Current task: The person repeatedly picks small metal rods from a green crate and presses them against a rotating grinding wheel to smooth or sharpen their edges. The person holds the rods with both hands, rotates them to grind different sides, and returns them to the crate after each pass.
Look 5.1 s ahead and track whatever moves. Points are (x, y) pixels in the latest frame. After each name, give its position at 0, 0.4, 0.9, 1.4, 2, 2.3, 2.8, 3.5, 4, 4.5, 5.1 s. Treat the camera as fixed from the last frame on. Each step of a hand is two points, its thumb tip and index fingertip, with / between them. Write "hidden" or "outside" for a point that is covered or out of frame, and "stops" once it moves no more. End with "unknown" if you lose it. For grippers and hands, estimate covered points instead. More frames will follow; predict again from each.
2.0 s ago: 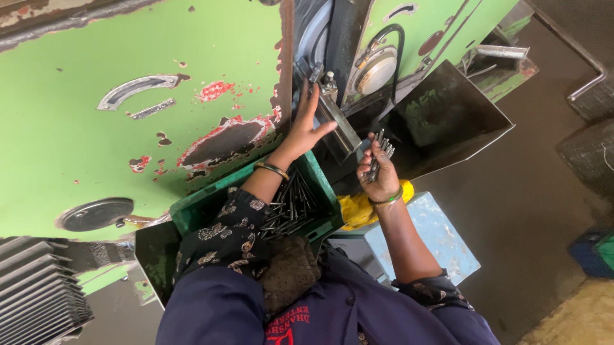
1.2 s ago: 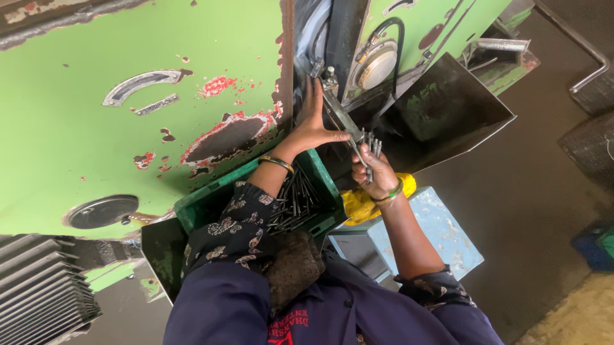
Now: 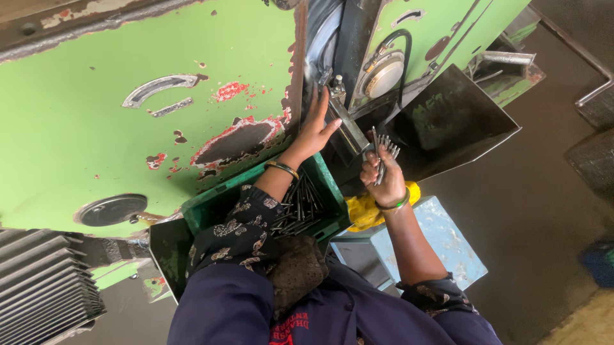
bunch of small metal rods: (383, 151) (378, 160) (381, 158) (388, 158) (377, 162) (375, 161) (384, 158) (383, 159) (374, 161) (378, 159) (382, 160)
left hand: (339, 122)/(324, 86) (351, 144)/(321, 86) (339, 117)/(322, 87) (350, 139)/(323, 86) (340, 120)/(324, 85) (351, 145)/(321, 86) (341, 119)/(322, 86) (342, 128)/(323, 86) (348, 139)/(322, 86) (341, 121)/(323, 87) (348, 138)/(323, 86)
right hand: (384, 146)/(375, 147) (373, 155)/(365, 148) (379, 147)/(374, 143) (390, 143)/(384, 139) (372, 157)/(364, 156) (373, 152)/(363, 153) (382, 145)/(380, 139) (389, 151)/(377, 138) (372, 154)/(363, 156) (377, 149)/(373, 140) (385, 147)/(374, 142)

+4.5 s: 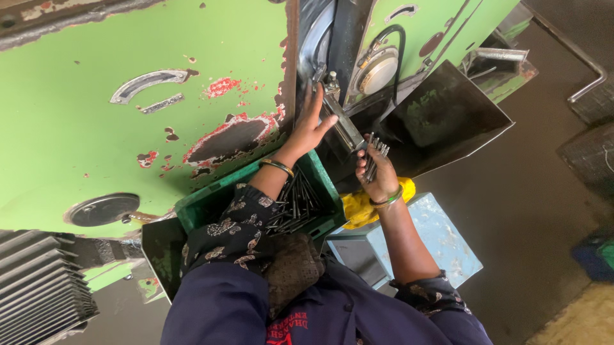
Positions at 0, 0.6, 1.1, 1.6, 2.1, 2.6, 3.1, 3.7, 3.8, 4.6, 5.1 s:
bunch of small metal rods: (373, 156) (378, 157) (370, 163) (366, 163) (372, 158) (368, 155) (365, 162) (359, 161) (361, 162) stops
left hand: (336, 118)/(318, 84) (343, 135)/(318, 83) (333, 121)/(316, 84) (343, 143)/(314, 85) (335, 124)/(313, 85) (333, 128)/(311, 83) (325, 120)/(309, 84) (325, 128)/(306, 88) (322, 123)/(306, 89) (327, 136)/(306, 92) (330, 133)/(310, 91)
right hand: (372, 146)/(368, 138) (380, 144)/(369, 139) (371, 158)/(361, 133) (363, 155)/(356, 137) (374, 147)/(369, 138) (378, 145)/(365, 137) (363, 159)/(353, 134) (357, 152)/(351, 140) (359, 153)/(354, 142) (362, 163)/(349, 140) (363, 157)/(349, 140)

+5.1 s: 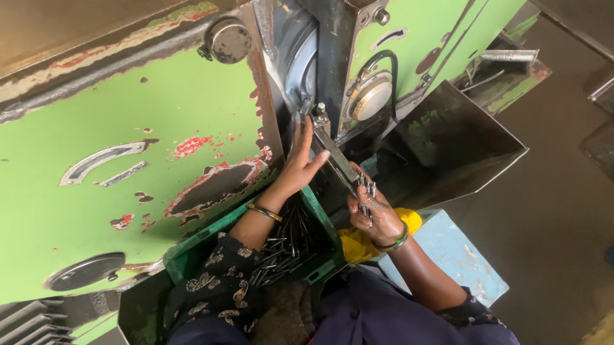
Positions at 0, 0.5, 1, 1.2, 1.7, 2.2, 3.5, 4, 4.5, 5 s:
bunch of small metal rods: (366, 194) (368, 190) (380, 186) (383, 187) (370, 191) (368, 192) (373, 179) (368, 190) (375, 185) (379, 187)
left hand: (330, 158)/(306, 116) (329, 157)/(306, 116) (343, 180)/(305, 115) (339, 166)/(309, 113) (329, 152)/(308, 115) (341, 170)/(308, 114) (332, 155)/(308, 114) (342, 172)/(307, 115) (328, 146)/(309, 113) (343, 169)/(308, 112)
right hand: (365, 185)/(350, 166) (365, 181)/(358, 166) (381, 176)/(378, 169) (387, 173)/(380, 168) (375, 190)/(360, 163) (367, 182)/(355, 166) (380, 180)/(366, 160) (366, 183)/(355, 164) (375, 177)/(371, 166) (385, 172)/(378, 173)

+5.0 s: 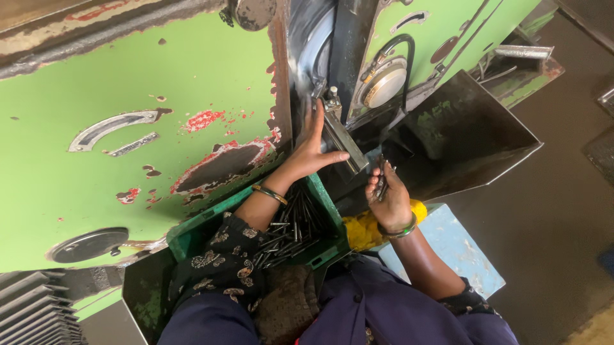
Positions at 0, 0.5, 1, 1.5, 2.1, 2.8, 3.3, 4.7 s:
bunch of small metal rods: (382, 178) (379, 177) (370, 185) (379, 177) (382, 175) (368, 183) (376, 180) (375, 180)
left hand: (348, 158)/(316, 98) (337, 140)/(316, 99) (349, 164)/(316, 100) (337, 135)/(317, 98) (342, 147)/(318, 99) (346, 155)/(316, 99) (338, 139)/(318, 99) (341, 142)/(318, 98)
right hand: (389, 164)/(383, 164) (387, 164)/(376, 158) (372, 175)/(360, 152) (380, 169)/(376, 157) (390, 164)/(379, 163) (371, 175)/(362, 150) (383, 164)/(370, 153) (369, 177)/(371, 178)

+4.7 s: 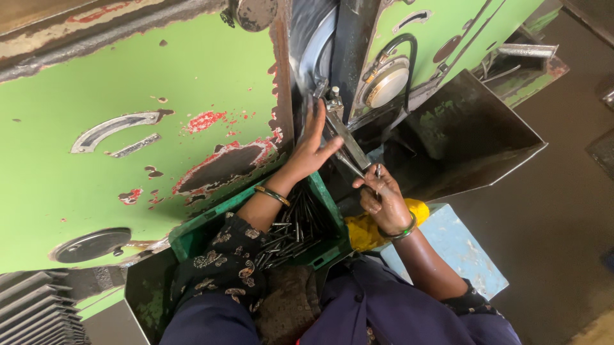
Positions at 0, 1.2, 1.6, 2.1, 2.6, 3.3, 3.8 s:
bunch of small metal rods: (377, 180) (388, 170) (383, 162) (362, 177) hidden hidden hidden
left hand: (343, 142)/(320, 98) (344, 148)/(320, 99) (338, 137)/(320, 99) (350, 164)/(317, 100) (341, 138)/(320, 100) (341, 142)/(321, 100) (336, 136)/(321, 100)
right hand: (371, 177)/(373, 178) (395, 166)/(389, 157) (391, 166)/(380, 151) (373, 172)/(368, 148) (379, 167)/(367, 152) (378, 168)/(366, 156) (374, 168)/(364, 158)

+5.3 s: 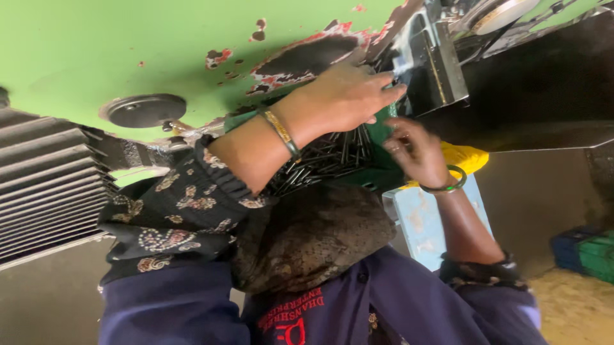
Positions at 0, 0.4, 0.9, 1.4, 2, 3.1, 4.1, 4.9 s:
left hand: (370, 120)/(402, 87) (366, 128)/(390, 110) (365, 116)/(387, 103) (359, 128)/(384, 101) (367, 122)/(386, 107) (361, 118)/(377, 110) (371, 120)/(396, 100) (372, 128)/(395, 108)
right hand: (387, 145)/(389, 121) (350, 139)/(338, 126) (347, 137)/(333, 122) (334, 125)/(330, 115) (331, 122)/(327, 114) (320, 125)/(318, 117) (344, 148)/(340, 136) (338, 142)/(331, 131)

